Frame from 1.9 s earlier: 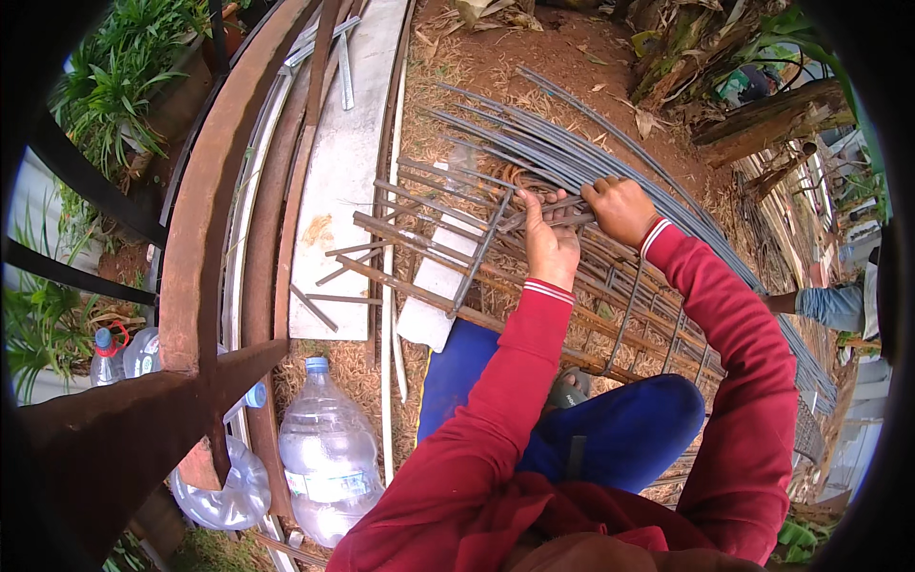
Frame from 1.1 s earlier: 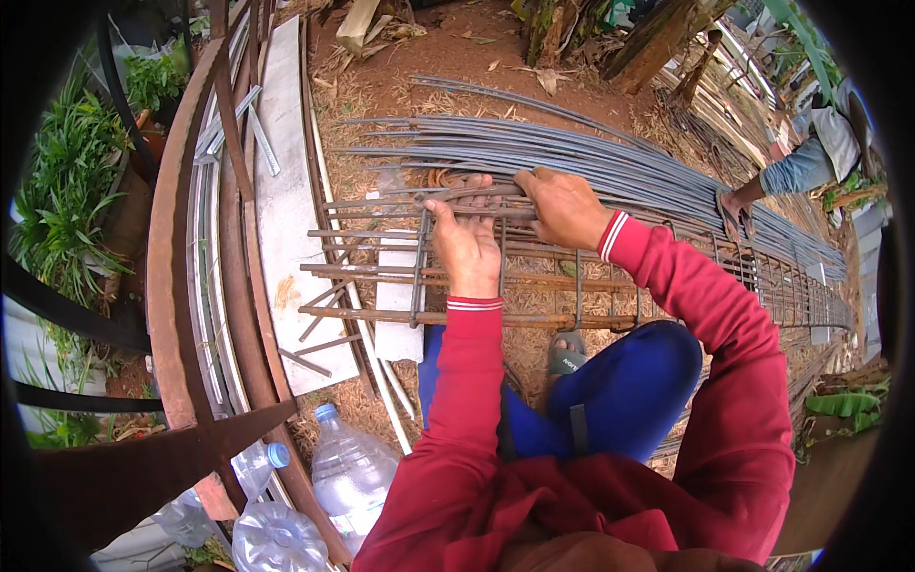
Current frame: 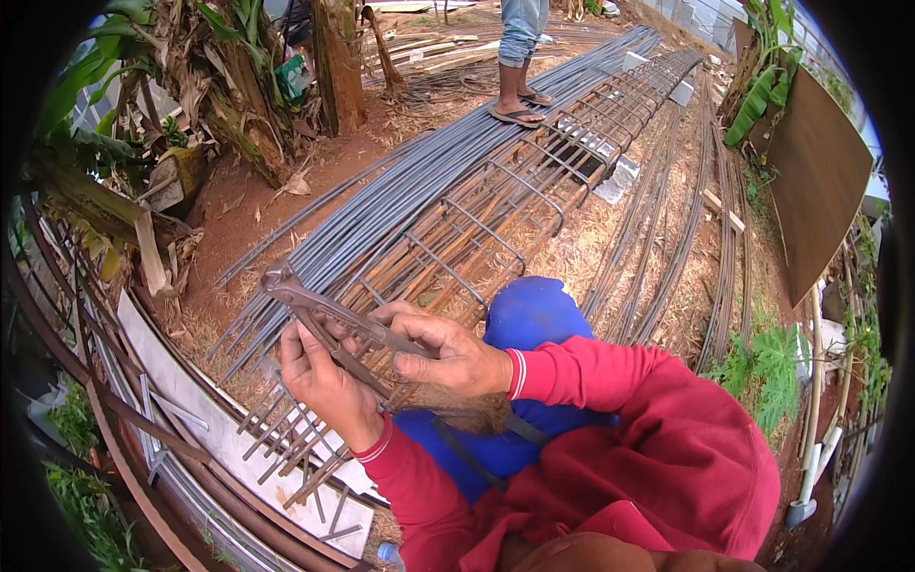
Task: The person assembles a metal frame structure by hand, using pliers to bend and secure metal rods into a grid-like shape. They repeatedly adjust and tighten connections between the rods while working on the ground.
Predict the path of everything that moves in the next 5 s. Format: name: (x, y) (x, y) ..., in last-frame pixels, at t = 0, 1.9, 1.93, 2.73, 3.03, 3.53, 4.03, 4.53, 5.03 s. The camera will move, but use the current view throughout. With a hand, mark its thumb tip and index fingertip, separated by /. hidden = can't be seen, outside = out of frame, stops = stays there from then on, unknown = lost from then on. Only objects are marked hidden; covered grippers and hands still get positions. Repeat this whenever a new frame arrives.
rusty metal pliers: (332, 320) (421, 283) (419, 284) (418, 280) (415, 276) (407, 284) (396, 292) (386, 299) (390, 306)
left hand: (297, 322)/(316, 313) (359, 368)/(351, 371) (359, 368)/(353, 371) (365, 368)/(360, 369) (363, 371)/(357, 371) (375, 364)/(371, 367) (382, 341)/(378, 347) (392, 340)/(381, 340) (380, 344)/(374, 349)
right hand: (395, 371)/(391, 361) (419, 316)/(411, 320) (419, 317)/(411, 321) (429, 297)/(412, 305) (434, 291)/(415, 301) (427, 299)/(413, 307) (416, 295)/(404, 301) (406, 301)/(398, 307) (401, 318)/(394, 321)

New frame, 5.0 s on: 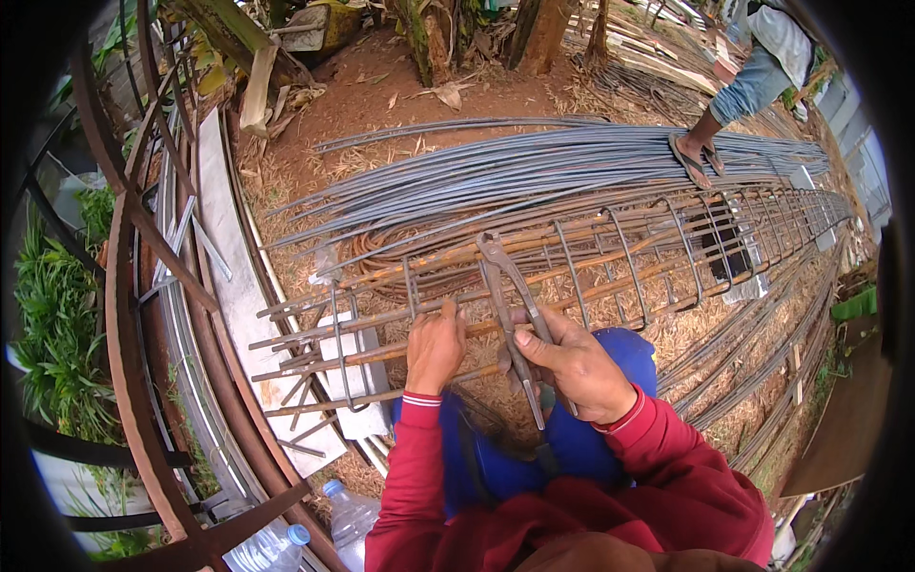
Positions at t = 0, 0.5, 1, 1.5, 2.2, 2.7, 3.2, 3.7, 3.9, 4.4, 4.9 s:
right hand: (523, 329)/(506, 319) (518, 334)/(502, 325) (515, 334)/(498, 330) (513, 334)/(498, 335) (514, 333)/(496, 333) (513, 335)/(497, 335) (509, 337)/(491, 336) (504, 338)/(488, 336) stops

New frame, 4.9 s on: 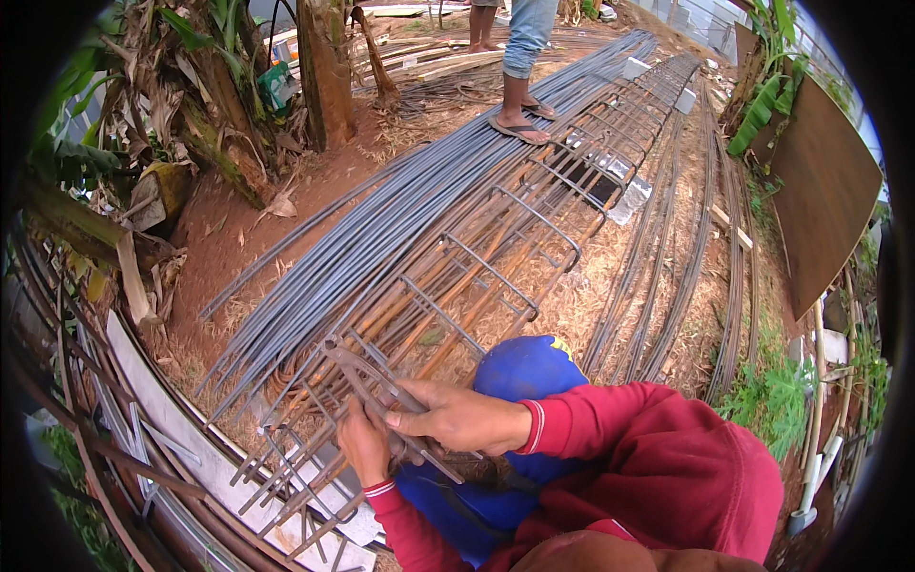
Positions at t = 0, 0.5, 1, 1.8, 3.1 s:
rusty metal pliers: (376, 390) (376, 387) (528, 283) (536, 422) (462, 424)
left hand: (370, 409)/(365, 407) (372, 402)/(365, 406) (371, 394)/(365, 397) (365, 393)/(360, 395) (399, 382)/(406, 385)
right hand: (387, 418)/(381, 420) (391, 417)/(382, 420) (537, 349)/(511, 302) (540, 436)/(532, 435) (461, 419)/(437, 406)

